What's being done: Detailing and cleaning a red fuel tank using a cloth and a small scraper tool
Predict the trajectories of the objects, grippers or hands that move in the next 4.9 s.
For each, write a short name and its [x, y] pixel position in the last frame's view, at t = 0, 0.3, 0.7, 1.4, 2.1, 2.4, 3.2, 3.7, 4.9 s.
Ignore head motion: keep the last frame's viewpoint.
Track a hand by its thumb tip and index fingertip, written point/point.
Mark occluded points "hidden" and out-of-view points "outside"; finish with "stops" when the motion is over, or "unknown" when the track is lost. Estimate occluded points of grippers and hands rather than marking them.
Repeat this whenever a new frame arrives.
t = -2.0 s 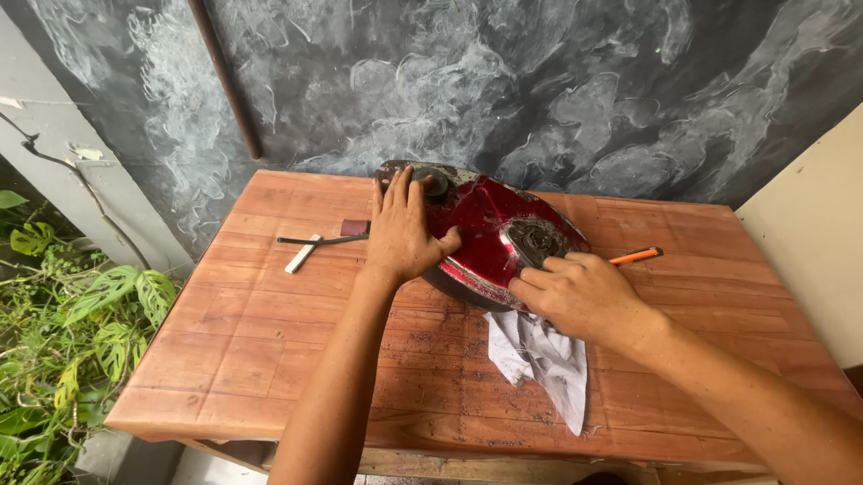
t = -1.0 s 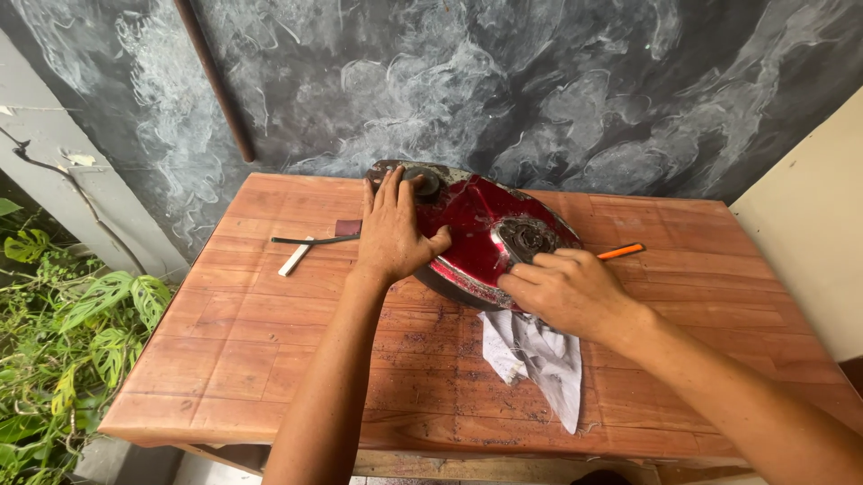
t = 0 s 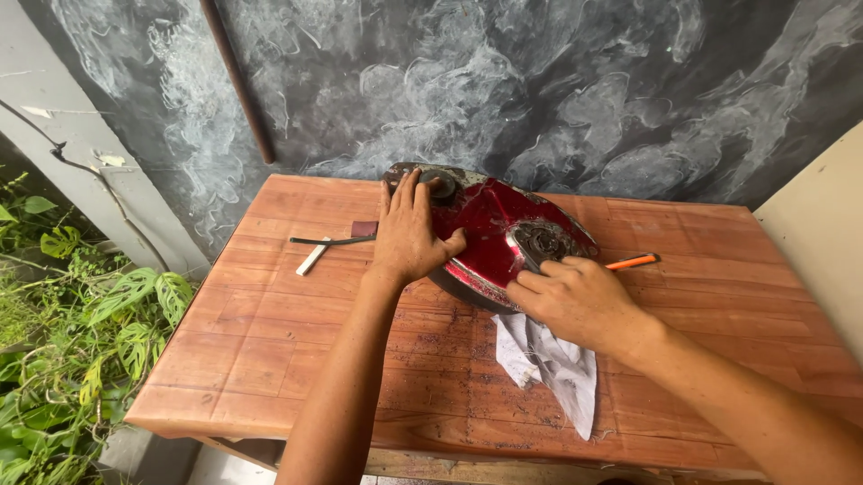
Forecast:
orange-handled scraper knife: [611, 267] [609, 252] [623, 258] [656, 267] [632, 252] [641, 256] [680, 280] [689, 352] [733, 360]
white cloth: [550, 364] [550, 364] [550, 364] [550, 364] [550, 364] [550, 364] [550, 364] [550, 364] [454, 273]
left hand: [461, 238]/[435, 186] [461, 237]/[436, 185] [461, 238]/[436, 187] [461, 237]/[437, 187] [458, 237]/[436, 187] [457, 237]/[437, 186] [457, 238]/[437, 185] [455, 237]/[435, 183] [430, 214]/[427, 181]
right hand: [525, 297]/[529, 299] [517, 291]/[523, 290] [521, 296]/[529, 295] [546, 299]/[555, 302] [520, 294]/[531, 297] [536, 299]/[548, 301] [561, 300]/[567, 300] [614, 324]/[614, 320] [476, 303]/[457, 294]

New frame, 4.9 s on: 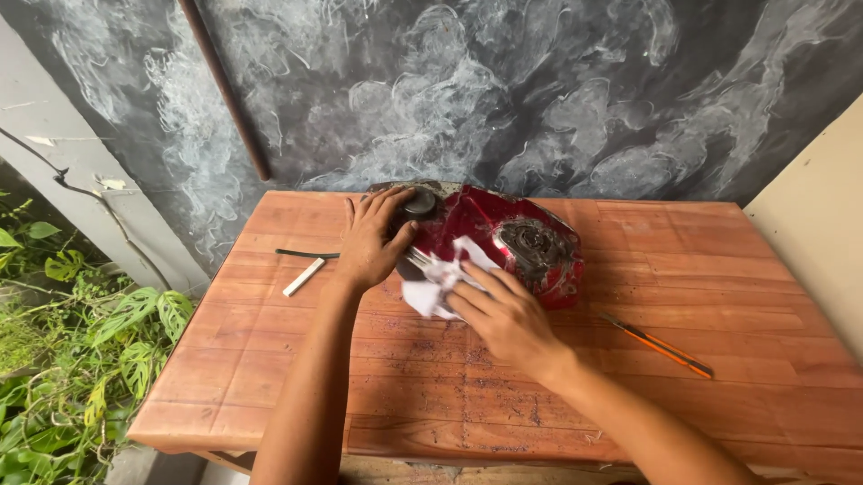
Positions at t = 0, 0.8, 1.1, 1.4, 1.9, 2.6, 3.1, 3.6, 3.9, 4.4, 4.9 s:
white cloth: [442, 280] [443, 219] [485, 261] [546, 285] [463, 238] [591, 224] [480, 225] [521, 290] [610, 246] [553, 229] [560, 290]
left hand: [417, 224]/[413, 191] [409, 225]/[414, 192] [410, 221]/[412, 194] [410, 220]/[412, 195] [417, 221]/[410, 198] [394, 219]/[391, 184] [410, 230]/[400, 189] [406, 226]/[418, 194] [424, 219]/[413, 205] [439, 219]/[424, 192] [441, 219]/[430, 188]
right hand: [464, 308]/[446, 301] [455, 223]/[452, 225] [475, 305]/[466, 264] [569, 314]/[558, 300] [420, 263]/[444, 239] [603, 218]/[599, 221] [426, 262]/[434, 237] [526, 322]/[506, 311] [615, 257]/[608, 250] [541, 266]/[538, 238] [529, 338]/[509, 334]

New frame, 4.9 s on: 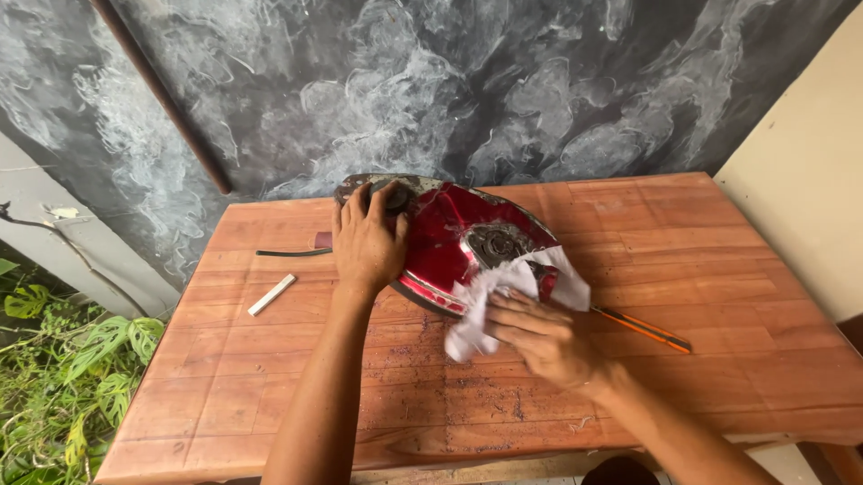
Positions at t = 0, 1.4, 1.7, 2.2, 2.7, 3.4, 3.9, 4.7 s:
red fuel tank: [448, 245] [435, 250] [431, 252] [431, 252] [429, 251] [420, 244] stops
orange-handled scraper knife: [639, 327] [660, 308] [573, 324] [553, 324] [592, 314] [576, 301] [584, 294] [554, 304]
white cloth: [510, 294] [568, 270] stops
left hand: [405, 218]/[392, 187] [390, 225]/[365, 211] [392, 236]/[366, 218] [451, 261]/[428, 224] [407, 251]/[391, 239] [416, 224]/[372, 198] [471, 265]/[424, 192] [472, 265]/[424, 191]
right hand: [504, 332]/[483, 331] [649, 296]/[652, 294] [559, 292]/[545, 265] [533, 289]/[523, 280] [534, 282]/[525, 276] [518, 269]/[519, 260] [543, 273]/[538, 266] [516, 296]/[510, 295]

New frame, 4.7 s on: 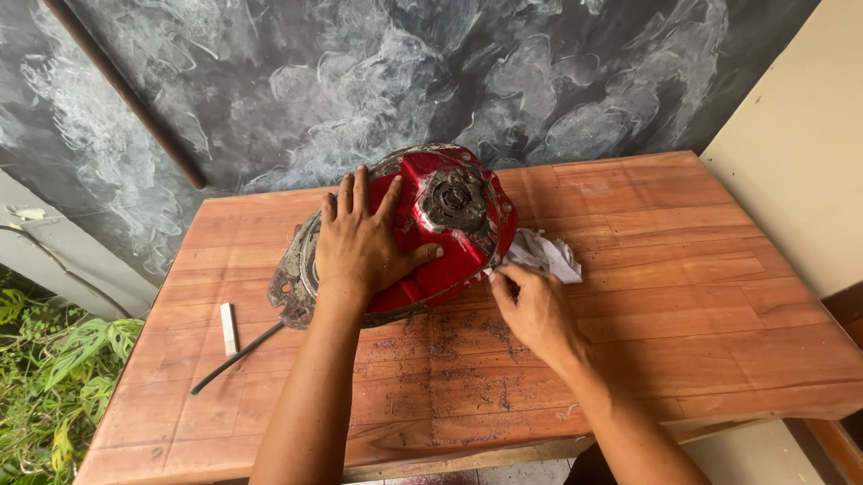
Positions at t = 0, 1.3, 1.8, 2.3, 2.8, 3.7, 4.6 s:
orange-handled scraper knife: [519, 296] [518, 294] [523, 292] [522, 329] [508, 340] [504, 329] [525, 339]

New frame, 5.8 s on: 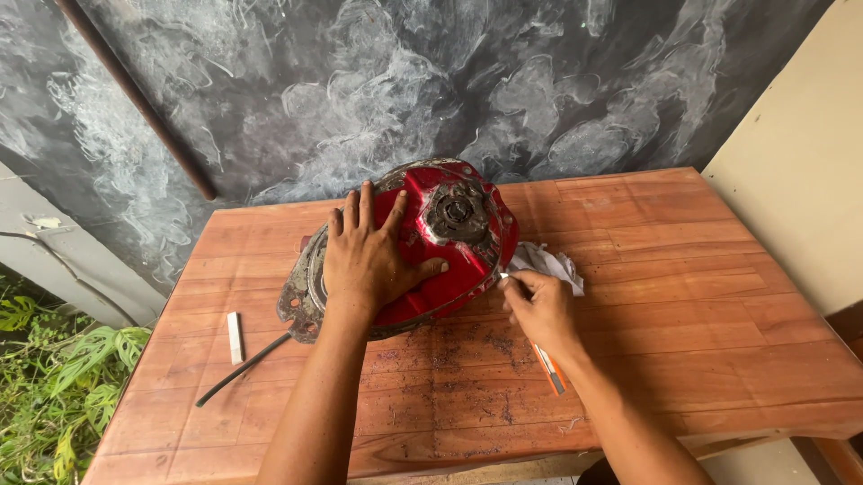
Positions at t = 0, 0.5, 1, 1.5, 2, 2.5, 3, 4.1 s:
orange-handled scraper knife: [535, 341] [525, 351] [532, 344] [535, 340] [532, 342] [522, 351] [528, 297] [527, 289]
right hand: [507, 288]/[501, 286] [493, 301]/[489, 298] [501, 290]/[496, 288] [505, 289]/[499, 287] [501, 292]/[495, 293] [491, 301]/[485, 302] [510, 283]/[507, 275] [505, 279]/[505, 272]

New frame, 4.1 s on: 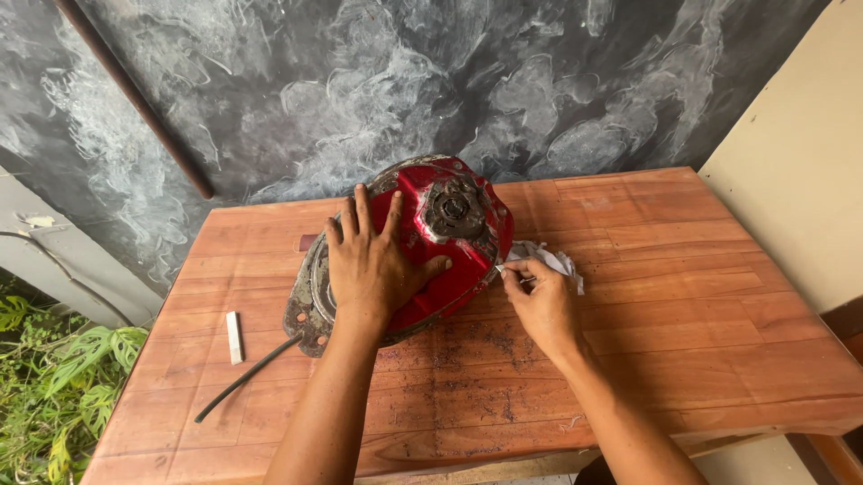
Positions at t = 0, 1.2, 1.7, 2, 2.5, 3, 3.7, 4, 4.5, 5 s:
orange-handled scraper knife: [527, 288] [515, 299] [517, 298] [513, 299] [521, 288] [517, 294] [524, 285] [521, 288] stops
right hand: [506, 279]/[506, 271] [497, 292]/[493, 283] [500, 289]/[495, 282] [496, 293]/[492, 286] [502, 283]/[498, 275] [501, 287]/[494, 280] [507, 278]/[502, 271] [503, 281]/[498, 273] [502, 286]/[499, 279] [504, 287]/[499, 280]

